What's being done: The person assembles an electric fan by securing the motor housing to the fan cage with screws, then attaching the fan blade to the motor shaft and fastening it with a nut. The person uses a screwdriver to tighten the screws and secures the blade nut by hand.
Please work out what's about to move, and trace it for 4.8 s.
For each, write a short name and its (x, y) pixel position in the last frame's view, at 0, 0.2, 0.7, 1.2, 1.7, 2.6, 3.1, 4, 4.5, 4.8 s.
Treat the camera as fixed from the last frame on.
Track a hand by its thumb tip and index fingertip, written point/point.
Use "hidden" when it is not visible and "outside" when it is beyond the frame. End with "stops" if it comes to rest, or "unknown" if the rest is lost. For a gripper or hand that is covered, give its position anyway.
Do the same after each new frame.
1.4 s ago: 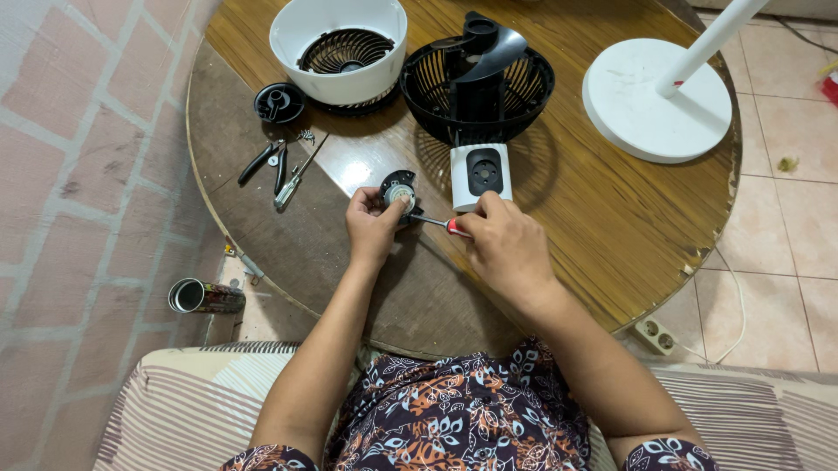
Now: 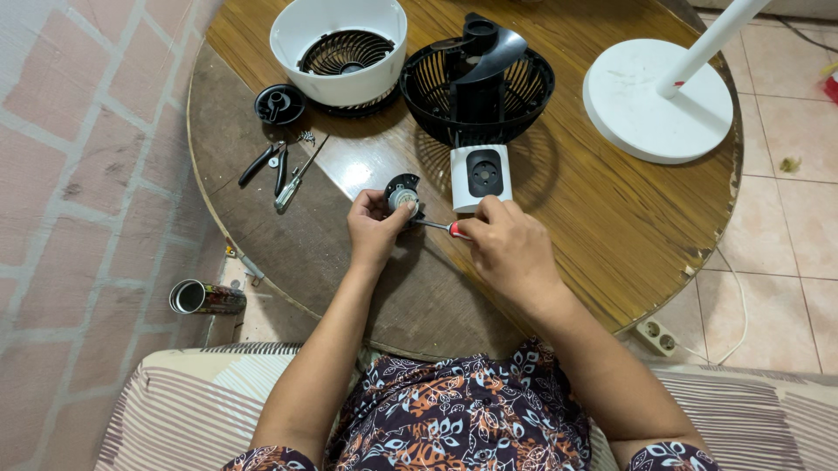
red and white screwdriver: (458, 230) (458, 229) (458, 238) (460, 236) (455, 238) (454, 242) (454, 247) (454, 241) (453, 238) (450, 236)
right hand: (467, 236)/(463, 229) (464, 235)/(464, 228) (461, 249)/(468, 224) (464, 240)/(464, 236) (463, 250)/(466, 236) (460, 257)/(464, 243) (462, 268)/(463, 235) (465, 257)/(458, 233) (454, 247)/(460, 222) (468, 255)/(465, 230)

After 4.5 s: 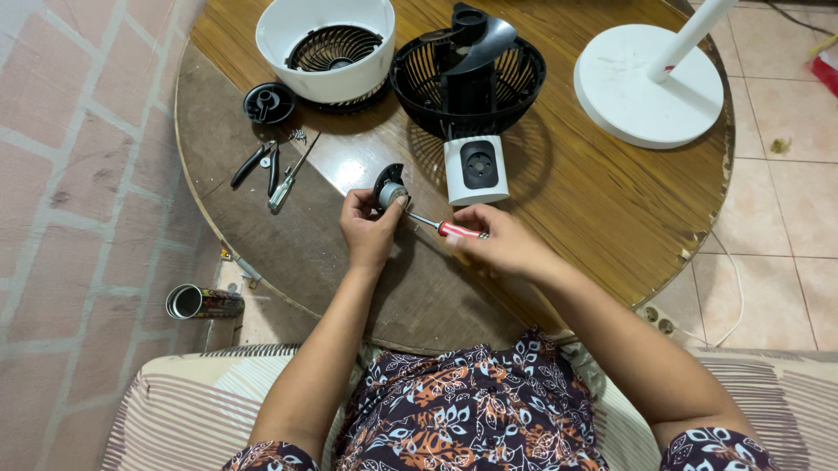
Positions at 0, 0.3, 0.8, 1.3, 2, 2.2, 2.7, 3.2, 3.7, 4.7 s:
red and white screwdriver: (452, 230) (449, 228) (449, 229) (450, 227) (450, 233) (449, 237) (449, 239) (463, 242) (568, 205) (566, 206)
small silver motor with black bracket: (390, 190) (390, 191) (390, 190) (390, 190) (399, 193) (398, 194) (398, 195) (390, 192) (410, 197) (421, 206)
left hand: (402, 198)/(382, 194) (400, 197)/(382, 194) (401, 196)/(381, 192) (401, 196)/(383, 193) (410, 204)/(396, 201) (409, 202)/(396, 203) (407, 204)/(392, 204) (401, 197)/(386, 193) (417, 207)/(406, 185) (413, 226)/(424, 207)
right hand: (454, 240)/(457, 214) (468, 247)/(463, 222) (451, 231)/(456, 218) (461, 234)/(461, 218) (462, 245)/(442, 215) (460, 250)/(442, 217) (446, 253)/(440, 222) (473, 259)/(451, 223) (563, 217)/(570, 198) (545, 217)/(567, 195)

